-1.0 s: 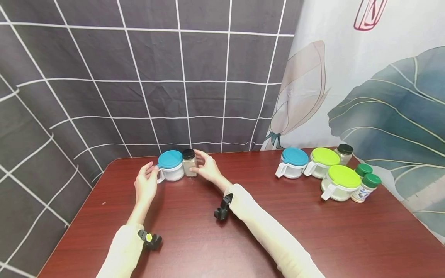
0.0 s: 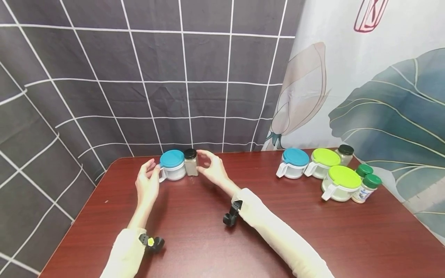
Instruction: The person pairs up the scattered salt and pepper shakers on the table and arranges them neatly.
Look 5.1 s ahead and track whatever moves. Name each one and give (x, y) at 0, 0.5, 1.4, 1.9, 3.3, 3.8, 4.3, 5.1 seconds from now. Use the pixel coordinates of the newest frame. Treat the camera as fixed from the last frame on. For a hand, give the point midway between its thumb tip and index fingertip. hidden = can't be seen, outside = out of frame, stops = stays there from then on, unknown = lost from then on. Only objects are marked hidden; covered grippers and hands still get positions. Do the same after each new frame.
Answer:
left hand: (157, 162) (162, 160) (181, 163) (194, 167) (225, 170) (232, 169) (240, 166) (258, 169)
right hand: (200, 160) (203, 159) (215, 157) (221, 159) (244, 157) (255, 154) (269, 149) (285, 147)

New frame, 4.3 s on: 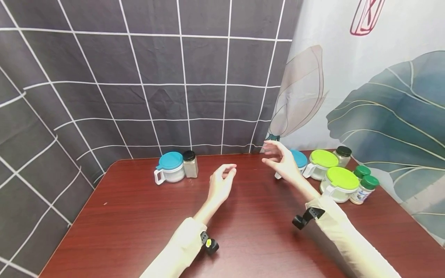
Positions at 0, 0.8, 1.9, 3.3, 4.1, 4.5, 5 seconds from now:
left hand: (239, 168) (256, 170) (276, 174) (294, 177) (308, 179) (310, 180) (318, 185)
right hand: (267, 151) (283, 149) (308, 149) (331, 153) (351, 154) (359, 156) (363, 161)

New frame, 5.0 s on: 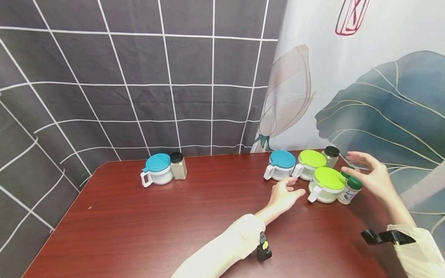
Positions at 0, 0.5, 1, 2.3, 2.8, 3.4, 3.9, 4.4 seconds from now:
left hand: (305, 185) (310, 189) (311, 191) (323, 195) (321, 194) (318, 193) (313, 189) (312, 186)
right hand: (349, 161) (353, 166) (359, 167) (358, 180) (357, 182) (358, 186) (356, 190) (357, 190)

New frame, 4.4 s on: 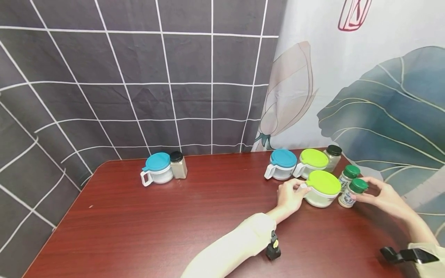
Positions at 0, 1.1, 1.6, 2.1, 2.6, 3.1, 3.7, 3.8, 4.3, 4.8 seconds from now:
white seasoning pot with lime-green lid: (322, 188) (319, 191) (317, 192) (314, 191) (310, 189) (303, 188) (293, 187) (291, 187) (286, 186) (280, 185)
spice shaker with green cap: (353, 193) (353, 194) (353, 194) (349, 193) (345, 189) (340, 188) (331, 187) (330, 186) (323, 185) (318, 185)
left hand: (313, 186) (310, 189) (308, 190) (305, 188) (299, 188) (293, 187) (282, 185) (280, 185) (275, 184) (269, 183)
right hand: (360, 190) (358, 193) (358, 192) (355, 189) (351, 185) (346, 185) (337, 183) (334, 183) (327, 183) (321, 183)

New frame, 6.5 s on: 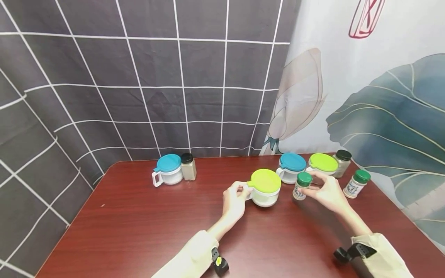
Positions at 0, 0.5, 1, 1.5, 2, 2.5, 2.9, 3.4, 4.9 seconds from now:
white seasoning pot with lime-green lid: (264, 188) (257, 186) (251, 183) (244, 182) (238, 180) (231, 178) (229, 176) (228, 174) (227, 169)
spice shaker with green cap: (302, 186) (292, 185) (283, 182) (276, 181) (269, 180) (261, 177) (257, 176) (253, 175) (250, 169)
left hand: (253, 188) (246, 187) (241, 185) (234, 184) (228, 183) (222, 181) (219, 179) (218, 177) (219, 171)
right hand: (305, 182) (294, 181) (286, 179) (280, 177) (272, 176) (264, 174) (259, 173) (255, 172) (252, 164)

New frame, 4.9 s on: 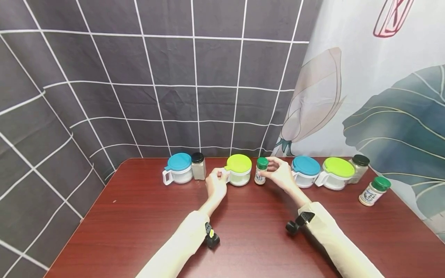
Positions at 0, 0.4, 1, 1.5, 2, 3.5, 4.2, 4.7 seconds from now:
left hand: (230, 172) (229, 171) (230, 170) (229, 170) (228, 171) (233, 162) (254, 168) (264, 171)
right hand: (264, 166) (262, 166) (260, 166) (260, 166) (259, 166) (269, 162) (283, 161) (294, 161)

